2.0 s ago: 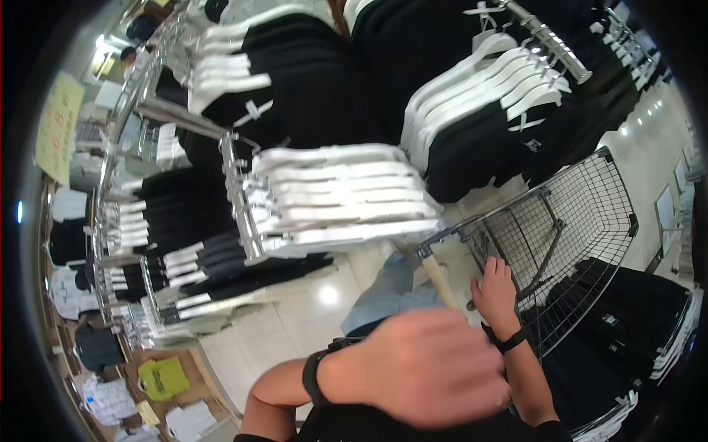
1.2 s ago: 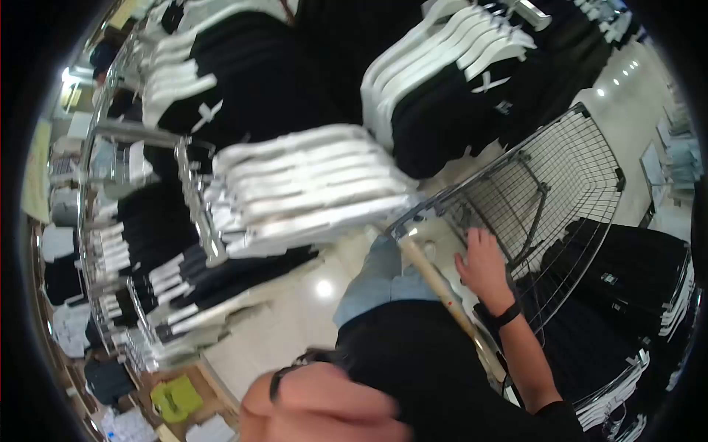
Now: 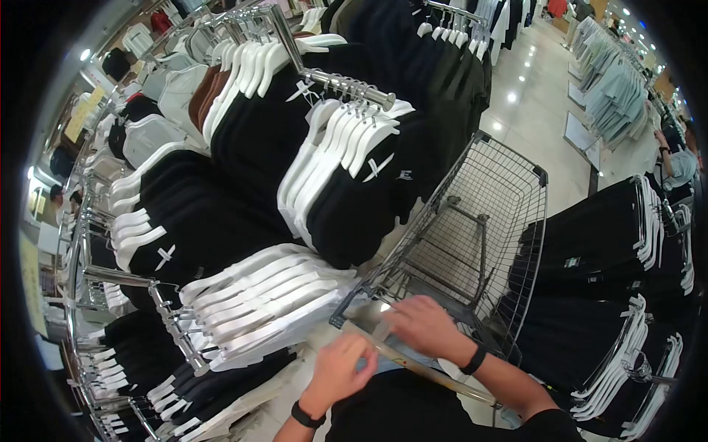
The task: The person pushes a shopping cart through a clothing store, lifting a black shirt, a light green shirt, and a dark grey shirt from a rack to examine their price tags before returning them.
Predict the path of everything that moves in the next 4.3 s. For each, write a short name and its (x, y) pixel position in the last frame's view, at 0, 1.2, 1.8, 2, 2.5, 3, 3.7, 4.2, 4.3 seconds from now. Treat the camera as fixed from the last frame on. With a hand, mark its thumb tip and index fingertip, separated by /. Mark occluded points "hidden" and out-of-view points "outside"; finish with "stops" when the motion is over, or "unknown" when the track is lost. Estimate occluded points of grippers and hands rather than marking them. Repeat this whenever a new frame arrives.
metal wire shopping cart: (465, 243) (469, 246) (463, 249) (463, 249) (466, 248) (473, 251) (477, 264) (452, 232) (450, 234)
black T-shirt with logo on white hanger: (378, 199) (400, 200) (392, 195) (394, 185) (401, 185) (437, 222) (441, 280) (462, 376) (466, 370)
left hand: (379, 356)/(371, 353) (395, 250)/(380, 247) (373, 197)/(358, 195) (382, 192)/(369, 186) (390, 185)/(394, 173) (427, 283)/(424, 275) (386, 366)/(384, 341) outside/(405, 427) (392, 441)/(404, 414)
right hand: (395, 333)/(389, 312) (418, 325)/(430, 314) (415, 326)/(427, 315) (412, 328)/(423, 316) (412, 328)/(423, 318) (411, 331)/(424, 321) (403, 331)/(409, 322) (408, 365)/(413, 353) (405, 364)/(410, 353)

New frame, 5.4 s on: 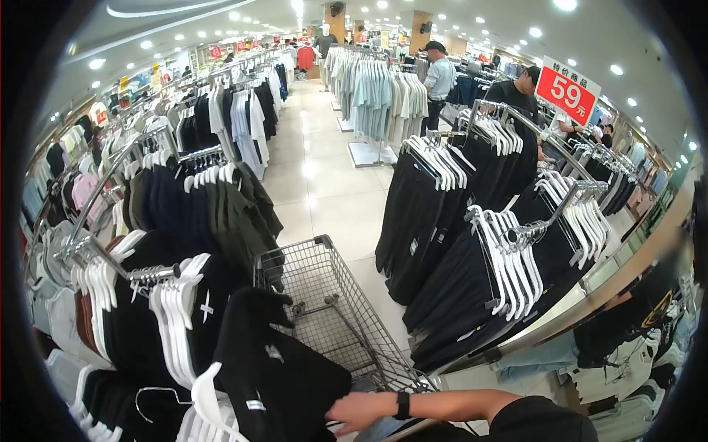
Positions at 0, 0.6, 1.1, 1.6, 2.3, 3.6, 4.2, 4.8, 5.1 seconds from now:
black T-shirt with logo on white hanger: (277, 376) (278, 411) outside outside outside outside (295, 436) (290, 427) (292, 426)

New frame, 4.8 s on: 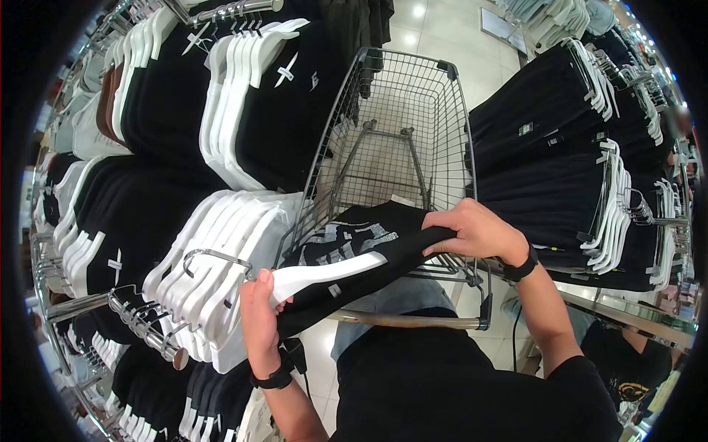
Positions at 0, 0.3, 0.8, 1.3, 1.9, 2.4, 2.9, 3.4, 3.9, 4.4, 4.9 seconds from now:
black T-shirt with logo on white hanger: (354, 256) (356, 256) (357, 262) (347, 275) (340, 277) (338, 273) (367, 254) (368, 212) (417, 212) (411, 230) (414, 252)
left hand: (261, 269)/(281, 284) (273, 278)/(290, 284) (296, 299)/(291, 296) (296, 301)/(288, 296) (292, 304)/(283, 298) (297, 310)/(286, 305) (334, 289)/(316, 288) (289, 292)/(286, 304) (393, 240)/(366, 237) (436, 210)/(391, 231) (435, 235)/(400, 259)
right hand: (427, 254)/(431, 239) (430, 252)/(433, 238) (438, 234)/(443, 227) (438, 234)/(443, 225) (428, 240)/(435, 229) (404, 228)/(408, 210) (415, 215)/(420, 191) (434, 152)/(443, 135) (458, 201)/(469, 168) (472, 171)/(471, 158) (464, 185)/(465, 175)

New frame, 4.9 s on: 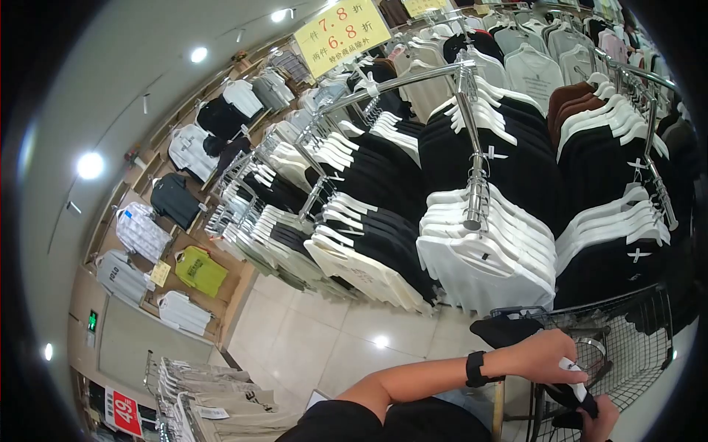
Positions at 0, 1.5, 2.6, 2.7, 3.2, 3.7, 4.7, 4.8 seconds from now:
metal wire shopping cart: (603, 348) (603, 348) (592, 362) (591, 362) (589, 366) (592, 374) (594, 393) (597, 393)
black T-shirt with logo on white hanger: (553, 381) (587, 394) (649, 223) (646, 225) (628, 208) (646, 269) (659, 277) (650, 304)
left hand: (580, 380)/(558, 368) (545, 383)/(547, 374) (597, 176)/(595, 172) (592, 171)/(590, 170) (566, 141)/(562, 142) (608, 232)/(604, 234) (639, 221)/(630, 216) (638, 263)/(631, 253)
right hand: (588, 407)/(594, 406) (599, 435)/(613, 431) (494, 424)/(503, 423) (490, 422)/(500, 424) (490, 426)/(498, 433) (489, 426)/(497, 433) outside outside

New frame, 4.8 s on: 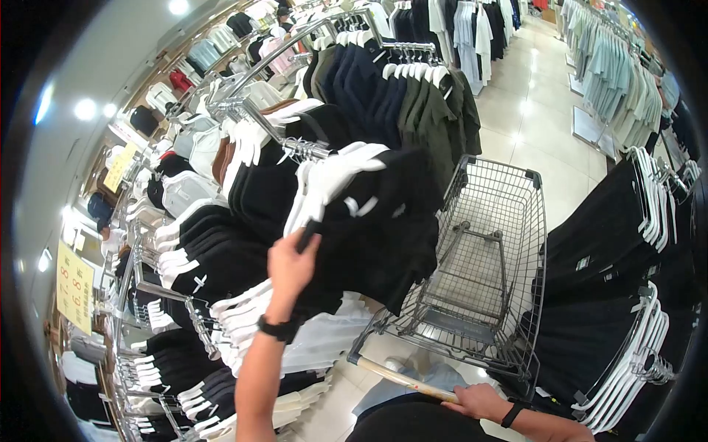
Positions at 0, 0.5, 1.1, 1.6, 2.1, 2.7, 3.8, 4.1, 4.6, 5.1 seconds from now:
metal wire shopping cart: (476, 271) (475, 270) (474, 272) (468, 265) (464, 272) (461, 273) (415, 311) (402, 317) (378, 335) (326, 364)
left hand: (319, 236)/(310, 237) (338, 232)/(333, 235) (338, 236)/(325, 228) (423, 262)/(418, 250) (373, 224)/(376, 219) (359, 271)/(357, 259) (373, 343)/(370, 350) (365, 346)/(364, 354) (356, 369)/(347, 371) (329, 379)/(328, 384)
right hand: (445, 406)/(465, 399) (440, 408)/(459, 400) (442, 411)/(460, 403) (440, 411)/(458, 404) (442, 413)/(459, 407) (443, 414)/(459, 407) (426, 396)/(441, 395) (409, 401)/(425, 398) (396, 409)/(410, 398) (355, 429)/(367, 432)

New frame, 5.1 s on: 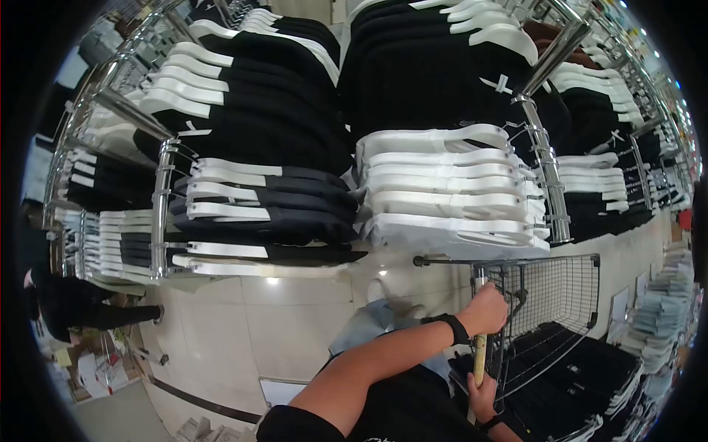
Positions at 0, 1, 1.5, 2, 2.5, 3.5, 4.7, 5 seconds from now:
metal wire shopping cart: (537, 309) (434, 377) (313, 377) (220, 372) (175, 352) (165, 338) (184, 368) (192, 371)
left hand: (505, 315)/(489, 316) (378, 362)/(368, 361) (267, 377)/(263, 374) (189, 353)/(187, 351) (156, 343)/(154, 340) (145, 340)/(147, 334) (148, 351)/(148, 350) (148, 350)/(147, 351)
right hand: (470, 374)/(475, 381) (360, 407)/(372, 411) (277, 410)/(286, 417) (206, 390)/(211, 396) (172, 375)/(175, 382) (151, 364)/(158, 370) (165, 354)/(177, 360) (162, 352)/(175, 358)

